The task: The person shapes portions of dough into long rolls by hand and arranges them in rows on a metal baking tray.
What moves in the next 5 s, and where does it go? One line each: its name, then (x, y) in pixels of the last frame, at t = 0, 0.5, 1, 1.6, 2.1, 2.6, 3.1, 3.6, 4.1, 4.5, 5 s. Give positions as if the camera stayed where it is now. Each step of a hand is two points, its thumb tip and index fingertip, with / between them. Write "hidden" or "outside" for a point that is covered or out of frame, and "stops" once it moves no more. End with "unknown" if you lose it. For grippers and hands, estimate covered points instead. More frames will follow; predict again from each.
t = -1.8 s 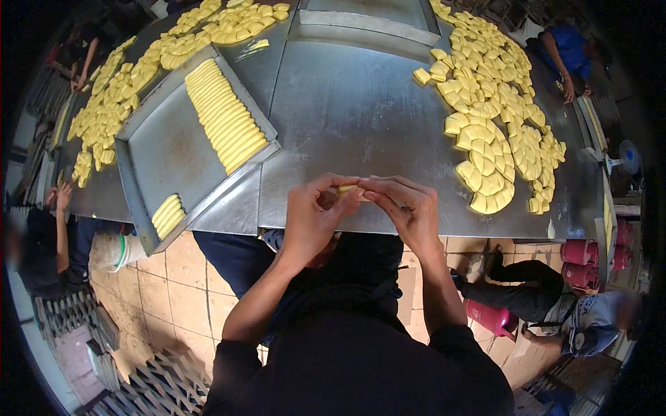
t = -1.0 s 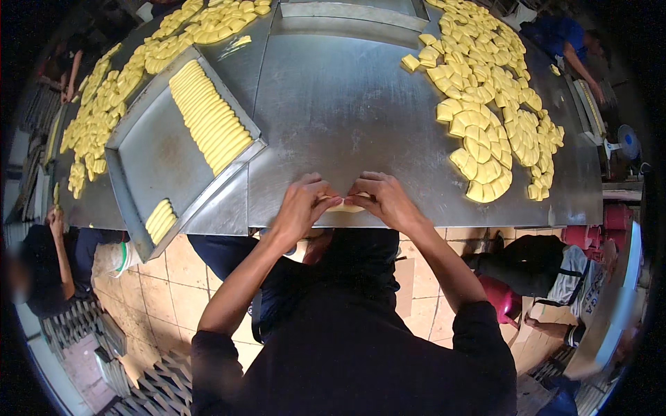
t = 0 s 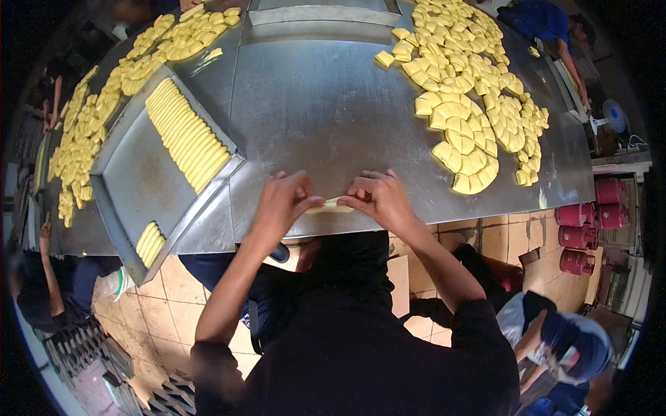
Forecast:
yellow dough piece: (330, 207) (334, 203) (335, 204) (325, 206) (322, 207) (328, 202) (328, 198) (317, 182) (318, 177) stops
yellow dough piece: (426, 104) (426, 104) (426, 104) (426, 104) (426, 104) (426, 104) (426, 104) (426, 104) (428, 106) (346, 153) (325, 189)
left hand: (321, 203)/(308, 185) (328, 205)/(314, 187) (331, 206)/(313, 187) (326, 197)/(303, 188) (324, 199)/(298, 189) (311, 192)/(289, 189) (307, 187)/(293, 184) (300, 187)/(301, 175) (323, 194)/(323, 164) (318, 179)/(314, 159) (319, 189)/(318, 179)
right hand: (343, 205)/(354, 199) (348, 206)/(357, 202) (349, 206)/(359, 199) (336, 198)/(358, 191) (329, 197)/(352, 189) (338, 190)/(361, 183) (345, 182)/(360, 176) (326, 189)/(319, 174) (429, 111)/(430, 100) (359, 153)/(357, 145) (333, 199)/(327, 171)

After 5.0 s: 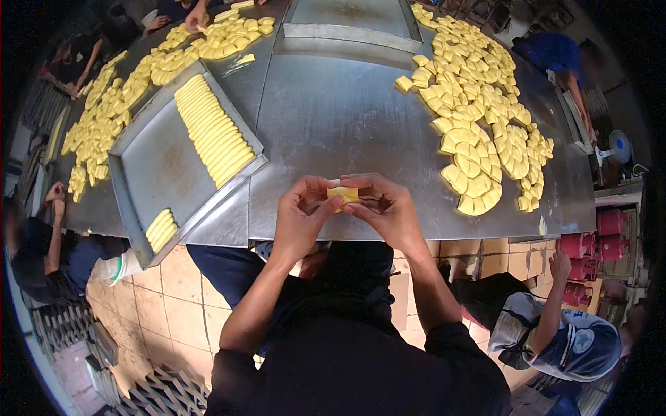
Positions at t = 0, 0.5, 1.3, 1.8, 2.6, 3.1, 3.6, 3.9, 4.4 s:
yellow dough piece: (342, 196) (337, 198) (340, 209) (349, 220) stops
left hand: (335, 197)/(336, 188) (327, 196)/(336, 183) (339, 206)/(343, 193) (340, 214)/(342, 213) (327, 214)/(310, 202) (332, 212)/(319, 195) (338, 224)/(326, 205) (332, 225)/(319, 204) (336, 216)/(316, 205)
right hand: (348, 207)/(345, 181) (353, 200)/(351, 190) (349, 205)/(348, 190) (354, 217)/(353, 208) (362, 216)/(377, 204) (361, 211)/(379, 205) (354, 222)/(367, 215) (362, 222)/(374, 219) (358, 213)/(377, 208)

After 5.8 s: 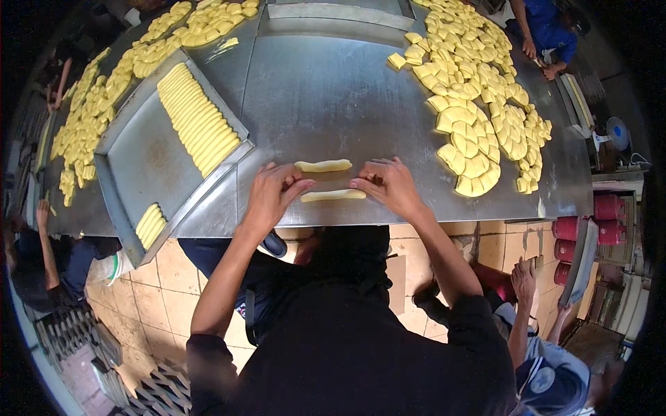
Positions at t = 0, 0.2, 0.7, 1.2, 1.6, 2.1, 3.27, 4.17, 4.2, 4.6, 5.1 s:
yellow dough piece: (333, 194) (332, 193) (324, 173) (323, 167) stops
yellow dough piece: (451, 158) (451, 158) (451, 158) (451, 158) (451, 158) (454, 155) (331, 190) (339, 201) (339, 201) (332, 208) (330, 209)
left hand: (313, 187)/(291, 185) (308, 188)/(296, 183) (309, 182)/(308, 170) (309, 174)/(312, 156) (308, 176)/(307, 152) (330, 180)/(329, 155) (324, 188)/(331, 175) (325, 199)/(325, 187) (322, 199)/(323, 187) (322, 206)/(320, 201) (325, 202)/(306, 188)
right hand: (347, 189)/(369, 185) (354, 181)/(370, 175) (346, 180)/(341, 168) (345, 172)/(334, 149) (357, 171)/(345, 151) (453, 154)/(458, 154) (344, 192)/(339, 176) (344, 197)/(338, 184) (345, 200)/(339, 186) (338, 203)/(335, 194) (338, 199)/(348, 185)

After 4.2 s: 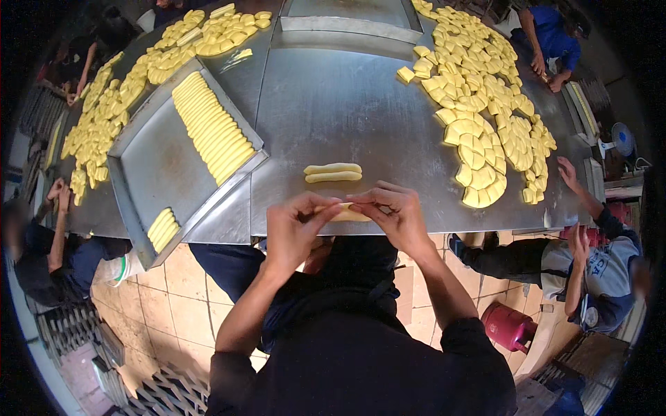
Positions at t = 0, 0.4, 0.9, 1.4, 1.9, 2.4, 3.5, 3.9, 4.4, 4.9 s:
yellow dough piece: (350, 212) (342, 219) (341, 220) (341, 213) (342, 215) (343, 213) (337, 212) (339, 208) (338, 205) (333, 186)
left hand: (334, 209)/(335, 198) (333, 217)/(331, 212) (336, 213)/(318, 199) (329, 214)/(316, 199) (329, 215)/(317, 200) (333, 215)/(316, 199) (336, 206)/(310, 192) (326, 202)/(302, 194) (326, 209)/(321, 197) (316, 194)/(313, 168)
right hand: (356, 211)/(350, 197) (348, 214)/(345, 206) (349, 210)/(359, 197) (359, 215)/(368, 212) (361, 217)/(368, 210) (357, 214)/(370, 208) (341, 205)/(365, 201) (347, 205)/(373, 200) (356, 212)/(356, 203) (356, 193)/(352, 167)

